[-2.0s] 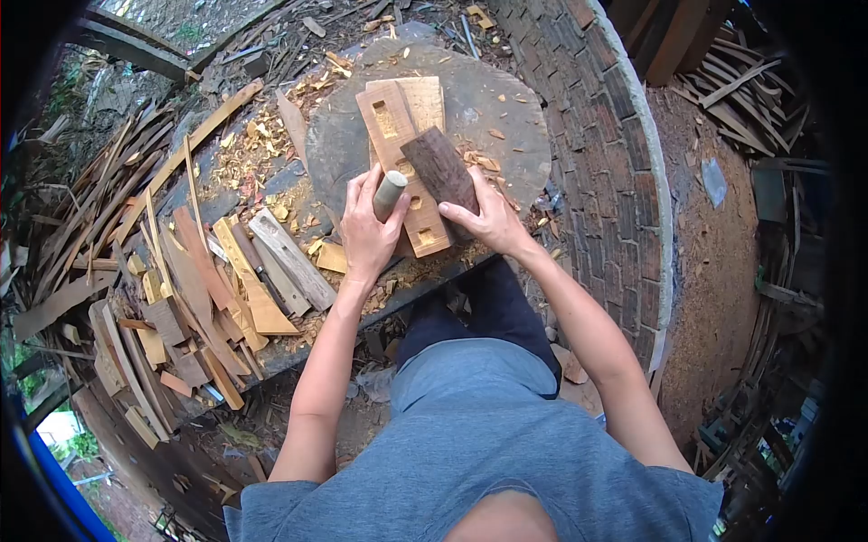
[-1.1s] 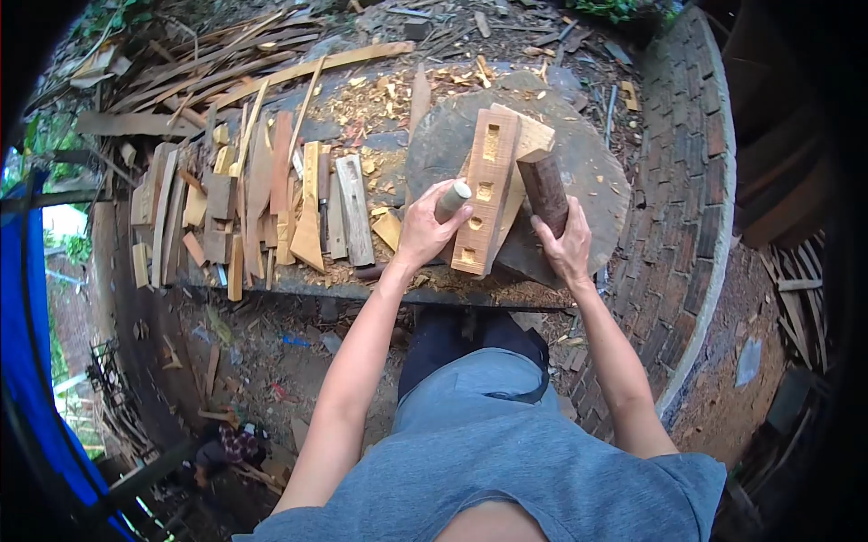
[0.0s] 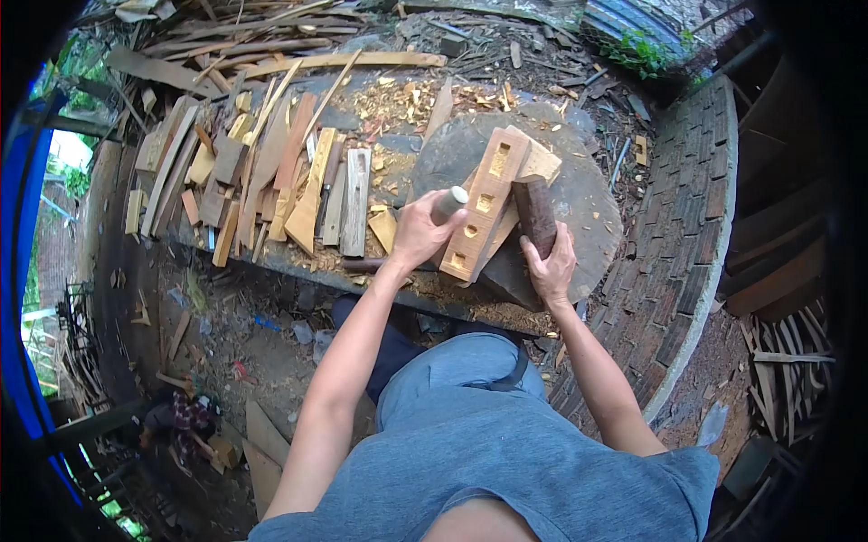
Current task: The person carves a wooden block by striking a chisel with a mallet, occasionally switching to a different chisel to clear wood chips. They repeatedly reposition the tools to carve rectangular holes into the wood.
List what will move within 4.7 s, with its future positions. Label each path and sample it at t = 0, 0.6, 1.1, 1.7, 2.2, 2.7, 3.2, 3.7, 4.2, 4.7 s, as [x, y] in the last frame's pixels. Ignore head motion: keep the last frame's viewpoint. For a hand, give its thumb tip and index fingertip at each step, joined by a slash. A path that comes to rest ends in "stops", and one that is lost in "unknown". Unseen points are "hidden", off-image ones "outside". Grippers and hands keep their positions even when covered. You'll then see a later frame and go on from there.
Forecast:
dark wooden mallet block: [534, 214] [541, 213] [546, 212] [547, 210] [547, 210] [584, 171] [496, 126] [525, 167] stops
narrow chisel with gray-green handle: [446, 206] [413, 181] [479, 219] [410, 152] [433, 158] [456, 148] [467, 163] [392, 179] [447, 178] [434, 151]
wooden block with carved holes: [484, 205] [484, 205] [506, 182] stops
left hand: [467, 212]/[458, 193] [457, 190]/[443, 180] [486, 247]/[470, 194] [419, 98]/[417, 119] [456, 117]/[445, 143] [489, 141]/[480, 157] [506, 161]/[498, 162] [365, 127]/[375, 155] [467, 175]/[449, 153] [461, 109]/[454, 129]

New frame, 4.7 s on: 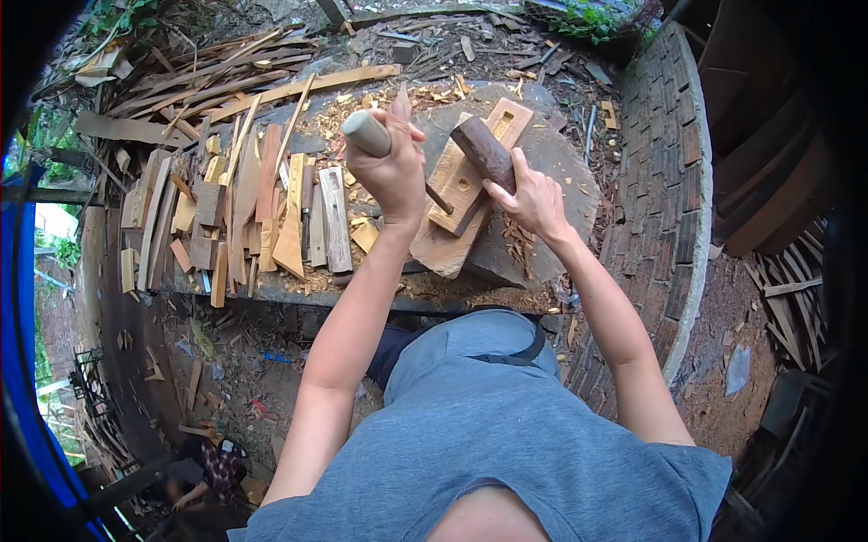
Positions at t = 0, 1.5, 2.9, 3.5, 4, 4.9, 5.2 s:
dark wooden mallet block: [484, 154] [525, 51] [536, 172] [471, 145] [579, 157] [562, 173] [560, 170]
narrow chisel with gray-green handle: [384, 149] [430, 125] [446, 204] [489, 215] [452, 193] [356, 217] [379, 186]
wide chisel with brown handle: [411, 268] [411, 268] [411, 268] [411, 268] [411, 268] [411, 268] [342, 270]
wooden block with carved holes: [476, 169] [476, 169] [462, 163] [478, 189] [487, 176] [481, 190] [481, 190]
left hand: [401, 103]/[399, 124] [449, 122]/[419, 120] [459, 213]/[438, 190] [473, 226]/[496, 184] [491, 202]/[463, 171] [338, 217]/[316, 212] [353, 269]/[341, 282]
right hand: [488, 185]/[515, 156] [521, 93]/[530, 66] [532, 189]/[549, 182] [486, 167]/[483, 139] [578, 173]/[582, 159] [559, 181]/[560, 183] [557, 179]/[558, 181]

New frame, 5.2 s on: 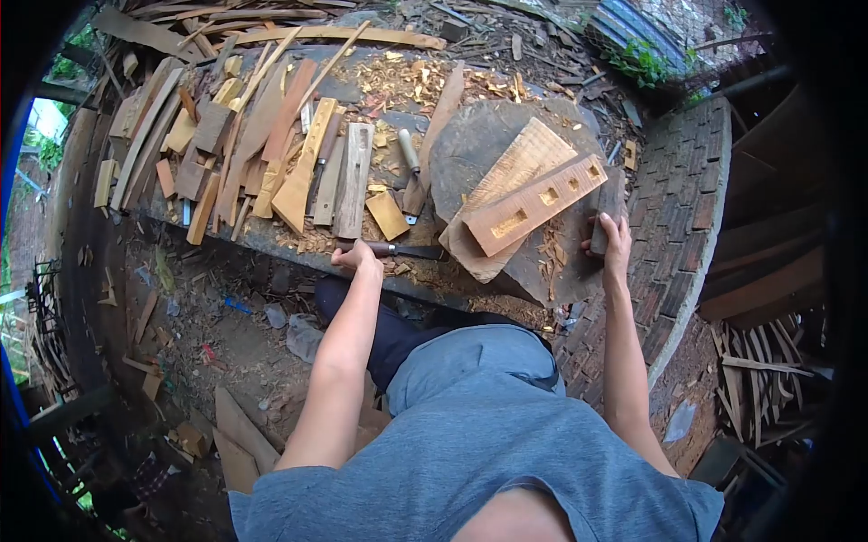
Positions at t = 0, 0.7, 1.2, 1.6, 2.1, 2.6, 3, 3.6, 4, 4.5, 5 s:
dark wooden mallet block: [609, 207] [605, 206] [606, 206] [607, 209] [605, 207] [608, 209] [604, 208] [614, 208] [605, 154] [702, 122] [573, 198]
wide chisel with brown handle: [389, 249] [372, 286] [350, 358] [495, 497] [623, 422] [725, 333] [707, 277] [663, 227] [653, 222] [642, 217] [625, 195]
left hand: [359, 238]/[342, 248] [330, 247]/[334, 248] [250, 273]/[282, 267] [220, 250]/[268, 257] [275, 142]/[326, 171] [424, 128]/[391, 111] [514, 133]/[474, 121] [539, 132]/[518, 120] [577, 172]/[537, 109] [577, 166]/[563, 126] [541, 111]/[516, 91]
right hand: [605, 215]/[602, 216] [602, 212]/[605, 215] [600, 214]/[603, 213] [604, 216]/[609, 214] [599, 214]/[602, 214] [604, 217]/[610, 216] [599, 215]/[600, 215] [608, 214]/[605, 212] [624, 243]/[638, 150] [696, 242]/[703, 170] [571, 232]/[592, 209]

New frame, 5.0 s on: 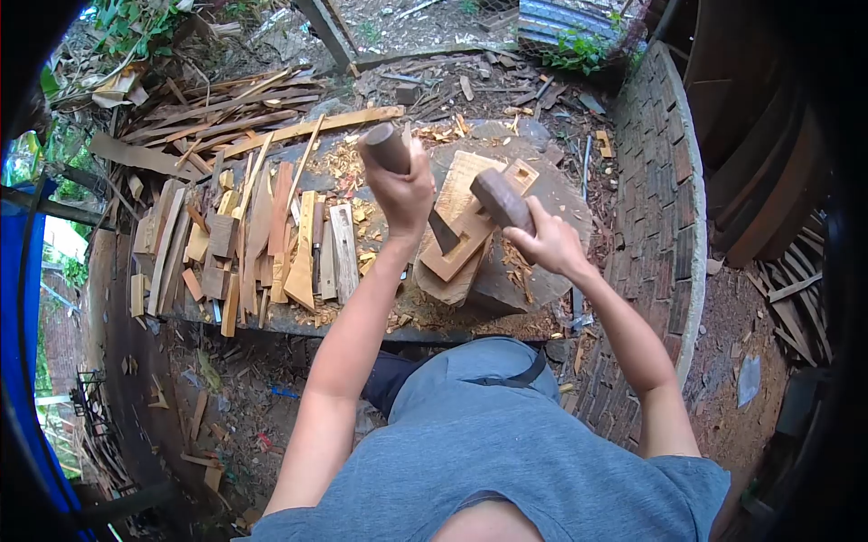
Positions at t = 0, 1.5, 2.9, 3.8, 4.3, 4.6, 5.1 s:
dark wooden mallet block: [503, 203] [499, 231] [502, 234] [500, 230] [499, 228] [504, 200] [424, 151]
wide chisel with brown handle: [408, 180] [365, 165] [382, 181] [394, 165] [402, 167] [404, 174] [429, 198]
left hand: [418, 148]/[393, 142] [339, 115]/[335, 128] [411, 156]/[399, 169] [414, 134]/[410, 143] [420, 141]/[418, 152] [422, 162]/[418, 167] [455, 199]/[434, 184]
right hand: [509, 233]/[529, 206] [505, 264]/[531, 229] [503, 264]/[529, 232] [502, 260]/[529, 236] [502, 256]/[529, 234] [505, 224]/[518, 197] [476, 248]/[471, 143]

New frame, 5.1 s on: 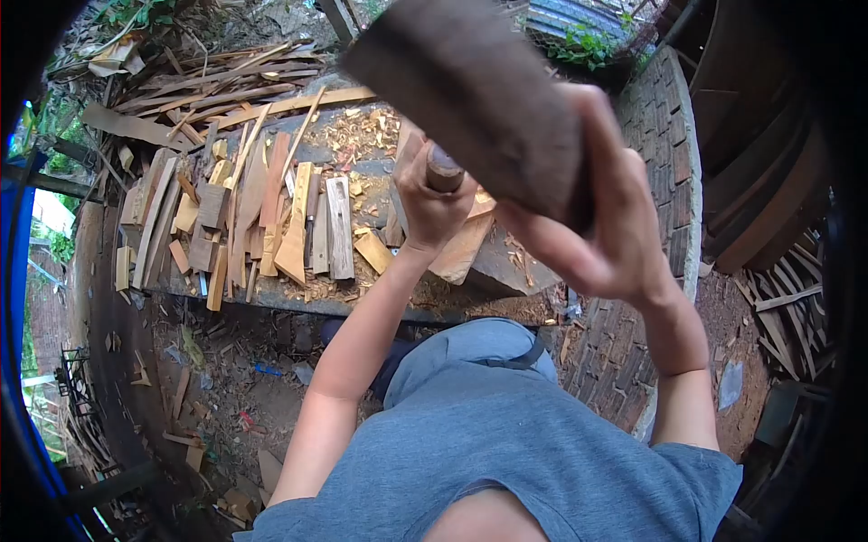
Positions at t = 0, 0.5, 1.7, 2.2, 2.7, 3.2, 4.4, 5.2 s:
dark wooden mallet block: [475, 106] [496, 158] [496, 202] [496, 202] [495, 200] [520, 53] [513, 181] [509, 183]
wide chisel with brown handle: [443, 169] [425, 175] [384, 143] [404, 115] [424, 122] [411, 127] [406, 121] [386, 129]
left hand: [470, 172]/[450, 155] [459, 167]/[440, 156] [353, 83]/[355, 96] [368, 64]/[405, 76] [386, 77]/[428, 103] [429, 90]/[424, 105] [422, 84]/[413, 91] [392, 82]/[386, 91]
right hand: [521, 211]/[524, 105] [522, 230]/[530, 163] [502, 236]/[527, 200] [503, 236]/[528, 201] [503, 234]/[527, 201] [503, 91]/[514, 55] [513, 206]/[537, 179] [511, 215]/[539, 182]

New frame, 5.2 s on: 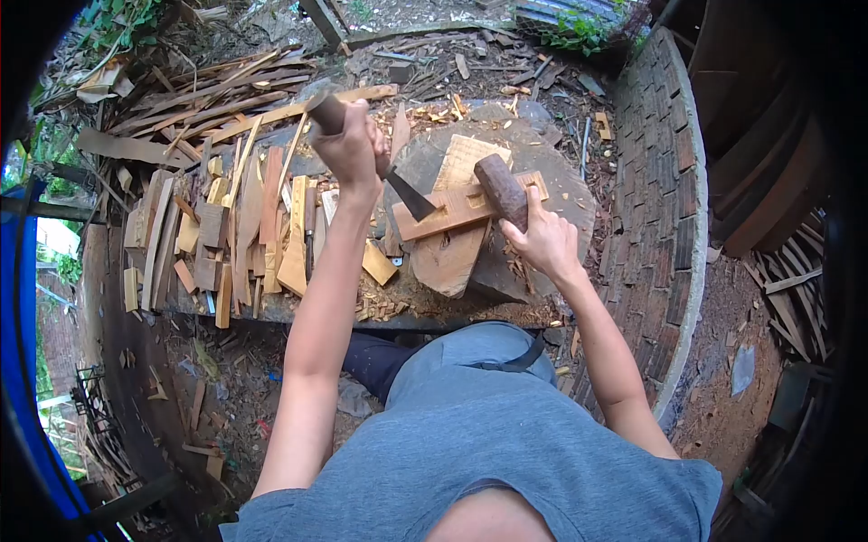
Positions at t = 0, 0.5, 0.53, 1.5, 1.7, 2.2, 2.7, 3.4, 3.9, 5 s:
dark wooden mallet block: [503, 191] [502, 191] [502, 191] [504, 192] [503, 192] [498, 187] [390, 178] [430, 184] [478, 197] [477, 192]
wide chisel with brown handle: [366, 152] [367, 174] [369, 176] [388, 174] [397, 165] [387, 166] [394, 179] [404, 198] [453, 296] [352, 239]
left hand: [368, 101]/[362, 111] [314, 163]/[317, 136] [335, 165]/[324, 135] [411, 150]/[403, 156] [420, 144]/[413, 151] [412, 144]/[404, 147] [443, 184]/[415, 166] [444, 181]/[431, 168] [488, 283]/[479, 292] [290, 223]/[303, 232]
right hand: [507, 225]/[535, 188] [505, 225]/[534, 187] [505, 225]/[534, 186] [505, 225]/[533, 191] [504, 226]/[533, 191] [503, 219]/[529, 181] [444, 238]/[441, 151] [478, 251]/[497, 179] [489, 233]/[513, 195] [487, 224]/[509, 193]

